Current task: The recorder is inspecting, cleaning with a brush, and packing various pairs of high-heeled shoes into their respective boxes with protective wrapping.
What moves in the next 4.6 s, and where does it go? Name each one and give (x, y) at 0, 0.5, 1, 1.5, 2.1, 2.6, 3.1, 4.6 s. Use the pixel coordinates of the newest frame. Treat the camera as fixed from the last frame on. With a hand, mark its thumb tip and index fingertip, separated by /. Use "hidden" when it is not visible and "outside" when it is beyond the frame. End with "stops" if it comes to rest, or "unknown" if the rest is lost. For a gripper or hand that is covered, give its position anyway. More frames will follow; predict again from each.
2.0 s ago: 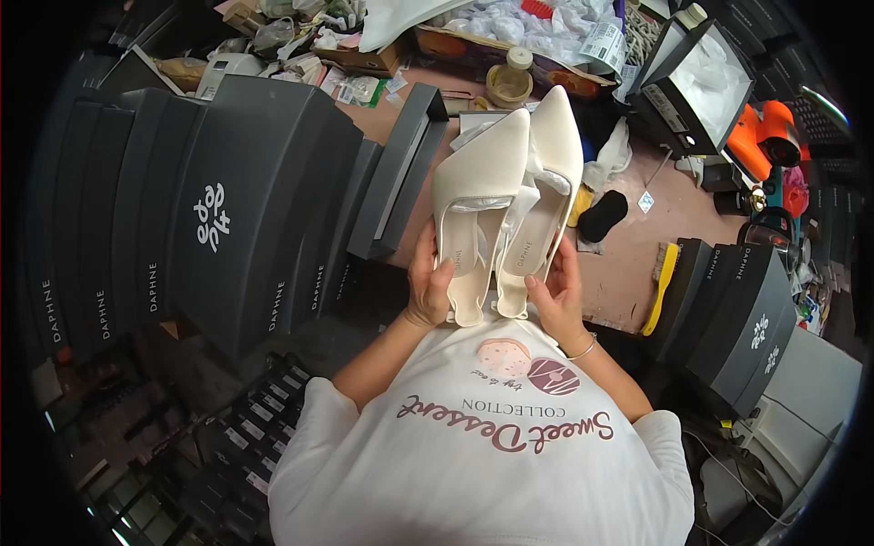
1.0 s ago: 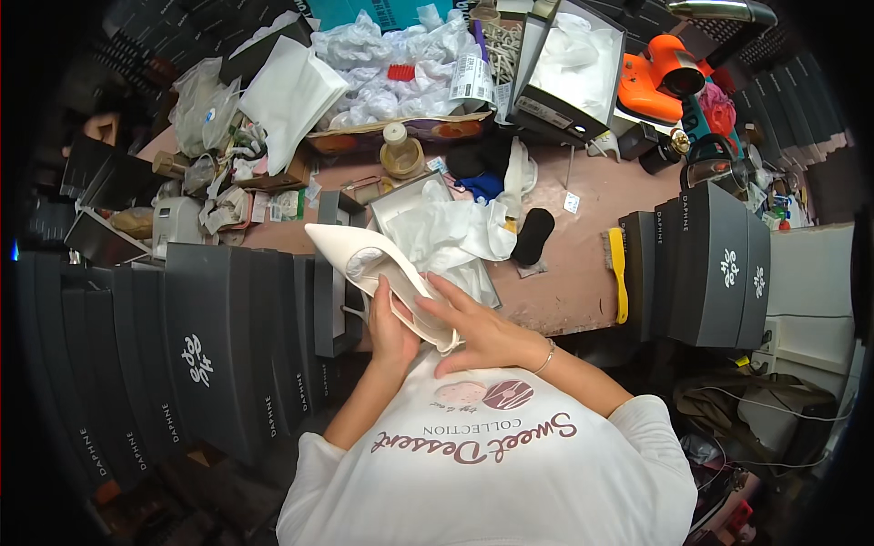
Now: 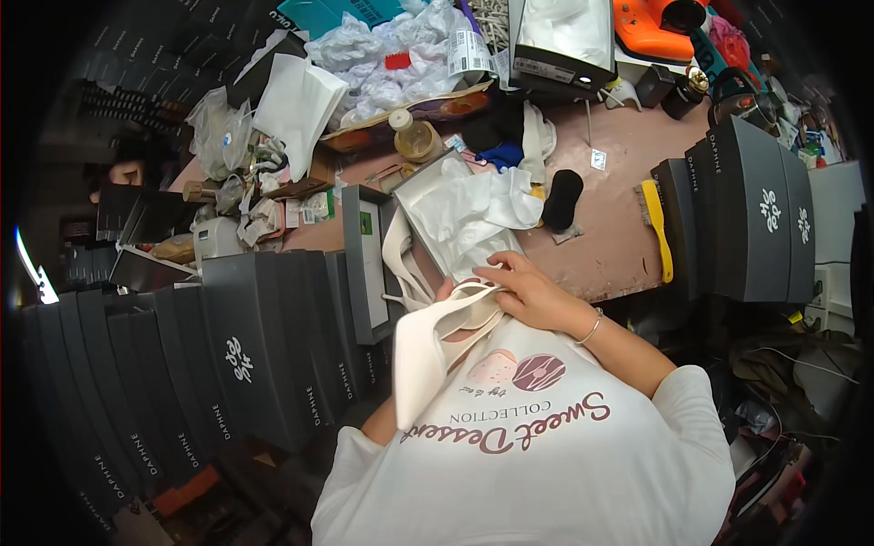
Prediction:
white slingback high-heeled shoe: (437, 341) (457, 341) (461, 357) (463, 357) (462, 353) (455, 355) (460, 358) (459, 339)
right hand: (507, 294)/(480, 266) (496, 307)/(478, 285) (493, 306)/(481, 288) (484, 306)/(480, 285) (501, 303)/(489, 281) (522, 315)/(499, 304) (523, 319)/(508, 311) (510, 306)/(497, 274)

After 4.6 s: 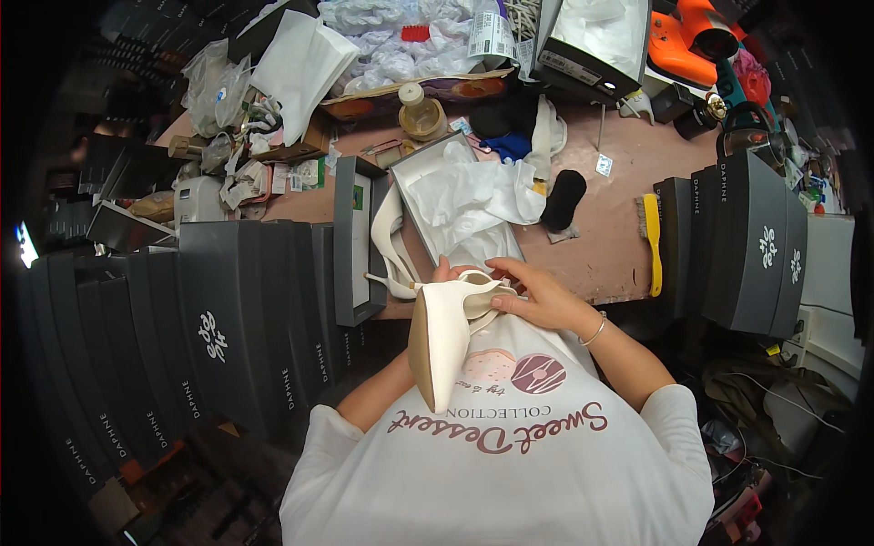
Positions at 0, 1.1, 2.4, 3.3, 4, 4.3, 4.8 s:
white slingback high-heeled shoe: (389, 243) (406, 241) (462, 263) (464, 271) stops
white slingback high-heeled shoe: (445, 332) (445, 198) stops
left hand: (438, 256)/(482, 271) (397, 279)/(383, 244) (439, 286)/(450, 269) (441, 291)/(448, 273) (445, 295)/(454, 278) stops
right hand: (501, 303)/(491, 269) (454, 290)/(450, 270) (494, 339)/(486, 316) (494, 338)/(488, 318) stops

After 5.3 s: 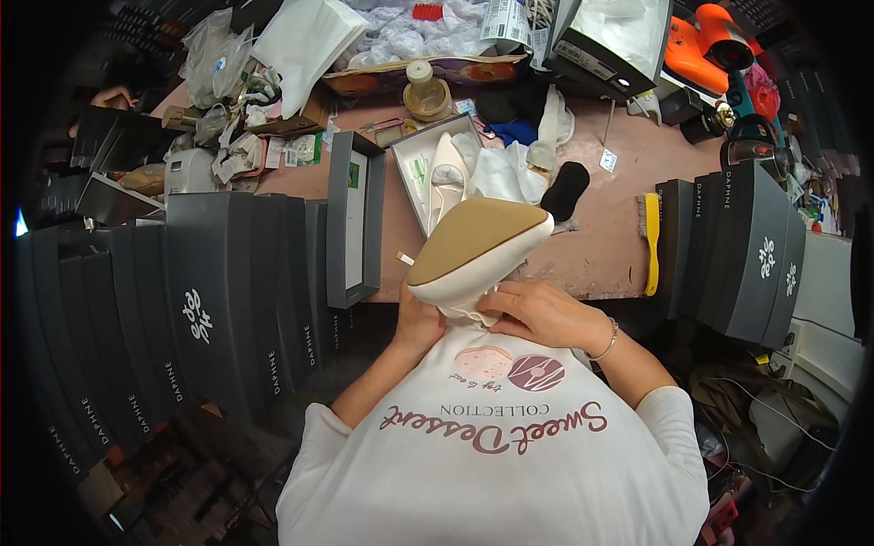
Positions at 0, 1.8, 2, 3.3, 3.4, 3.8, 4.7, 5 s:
white slingback high-heeled shoe: (471, 259) (411, 242) (418, 217) (509, 269) (512, 272) (514, 283) (507, 274) (504, 272)
small white cleaning cloth: (554, 120) (554, 120) (547, 129) (589, 302) (594, 304) hidden hidden (593, 308)
left hand: (440, 276)/(449, 261) (429, 223)/(451, 220) (428, 202)/(450, 195) (489, 282)/(494, 264) stops
right hand: (498, 329)/(495, 311) (556, 124)/(560, 124) (548, 101)/(557, 103) (519, 316)/(516, 307) (522, 318)/(520, 309) (527, 318)/(523, 310) (518, 310)/(512, 301) (524, 314)/(516, 306)

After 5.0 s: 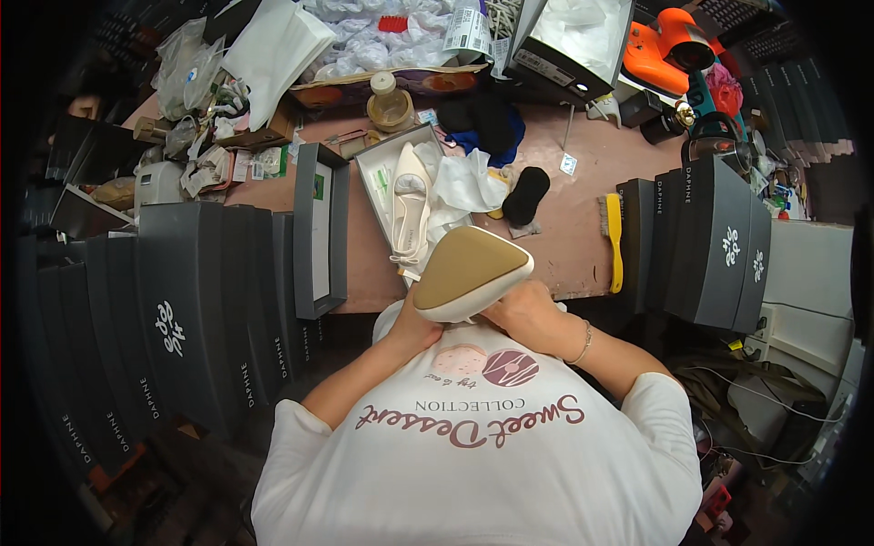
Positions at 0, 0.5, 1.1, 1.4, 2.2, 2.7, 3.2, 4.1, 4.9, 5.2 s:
white slingback high-heeled shoe: (468, 276) (426, 252) (588, 244) (589, 213) (580, 213) (580, 213) (580, 213) (580, 213) (598, 275) (539, 455)
white slingback high-heeled shoe: (408, 202) (408, 202) (413, 185) (424, 198) stops
white fabric shoe bag: (467, 183) (467, 183) (467, 183) (480, 180) (454, 253) (537, 373) (564, 416) (490, 361) (479, 335) (493, 356)
small white cleaning cloth: (560, 307) (553, 243) (541, 174) stops
left hand: (449, 288)/(459, 269) (422, 255)/(437, 248) (437, 235)/(430, 204) (476, 183)/(468, 153) (403, 378)/(380, 259) (460, 386)/(475, 379) (553, 411)/(537, 411) (458, 359)/(470, 345) (451, 333)/(450, 325) (459, 365)/(459, 355)
right hand: (490, 316)/(482, 309) (506, 210)/(509, 156) (564, 298)/(579, 255) (571, 276)/(591, 237) (460, 278)/(461, 251) (549, 370)/(528, 354) (541, 434)/(569, 419) (494, 375)/(499, 362) (600, 331)/(595, 305) (581, 453)/(553, 432)

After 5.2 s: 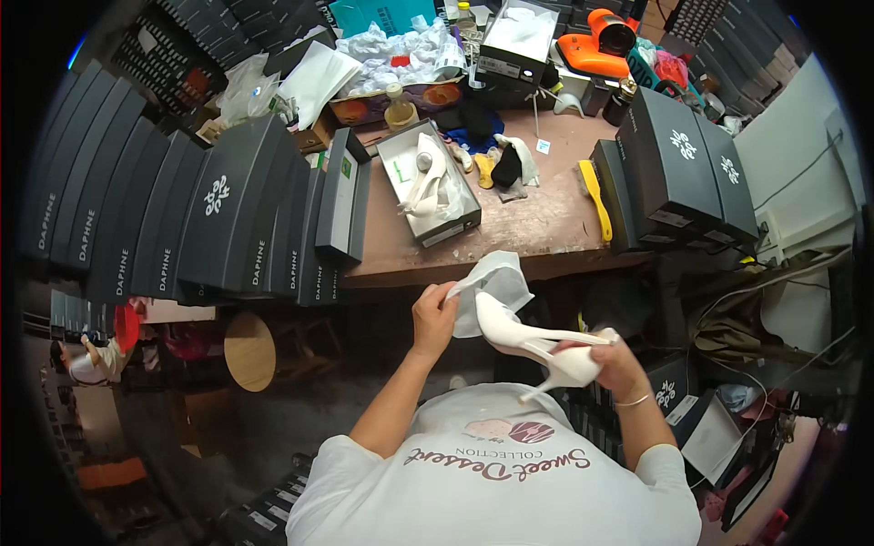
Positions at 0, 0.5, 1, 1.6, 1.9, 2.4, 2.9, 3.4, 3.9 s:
white slingback high-heeled shoe: (539, 345) (508, 377) (511, 365) (491, 371) (395, 317) (546, 256) (528, 216) (522, 190) (530, 167)
white slingback high-heeled shoe: (426, 177) (426, 177) (426, 177) (426, 177) (426, 177) (426, 177) (433, 173) (442, 180) (406, 178)
white fabric shoe bag: (489, 289) (475, 371) (501, 361) (493, 356) (391, 304) (546, 249) (532, 209) (524, 183) (532, 159)
left hand: (456, 296)/(455, 287) (456, 340)/(459, 329) (532, 432)/(550, 420) (451, 407)/(467, 378) (386, 343)/(380, 323) (520, 294)/(514, 234) (445, 200)/(414, 174) (459, 207)/(423, 168) (415, 183)/(409, 163)
right hand: (592, 347)/(558, 341) (567, 374)/(535, 371) (564, 378)/(533, 361) (462, 396)/(462, 369) (475, 392)/(466, 365) (553, 255)/(529, 258) (538, 221)/(522, 218) (530, 199)/(517, 197) (530, 173)/(521, 175)

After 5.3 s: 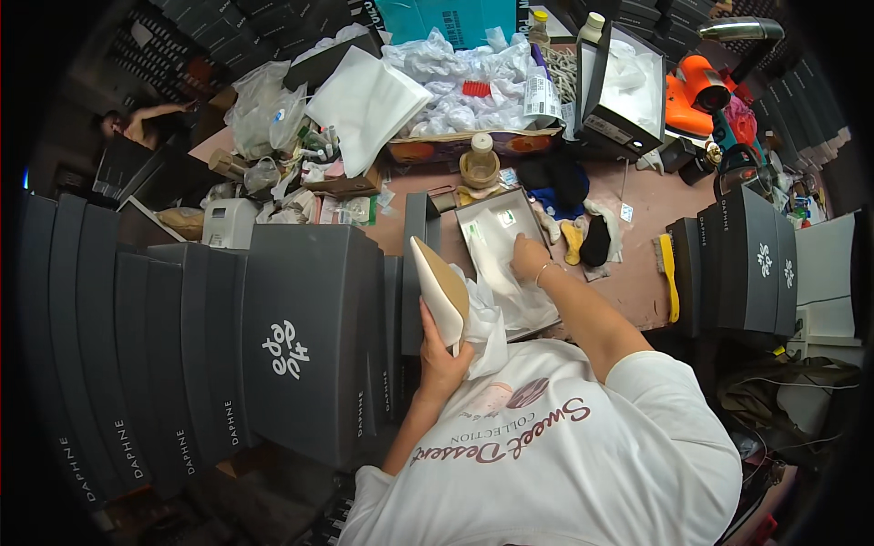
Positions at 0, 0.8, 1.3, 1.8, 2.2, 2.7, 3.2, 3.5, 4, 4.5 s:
white slingback high-heeled shoe: (441, 293) (442, 283) (455, 274) (477, 331) (601, 314) (642, 301) (680, 342) (657, 389) (619, 426) (633, 431)
white fabric shoe bag: (482, 328) (486, 330) (508, 318) (497, 266) (502, 265) (507, 257) (586, 271) (603, 310) (577, 382) (627, 399)
left hand: (467, 341)/(420, 299) (467, 329)/(422, 286) (479, 306)/(426, 267) (497, 333)/(443, 315) (520, 302)/(484, 270) (442, 238)/(448, 237) (565, 287)/(555, 292) (576, 361)/(590, 335) (576, 444)/(602, 423) (600, 504)/(621, 499)
right hand: (518, 263)/(517, 245) (514, 288)/(509, 263) (519, 318)/(513, 282) (536, 348)/(529, 285) (611, 360)/(624, 307) (647, 334)/(650, 314) (699, 379)/(673, 354) (691, 398)/(653, 377) (657, 428)/(633, 409) (651, 424)/(638, 400)

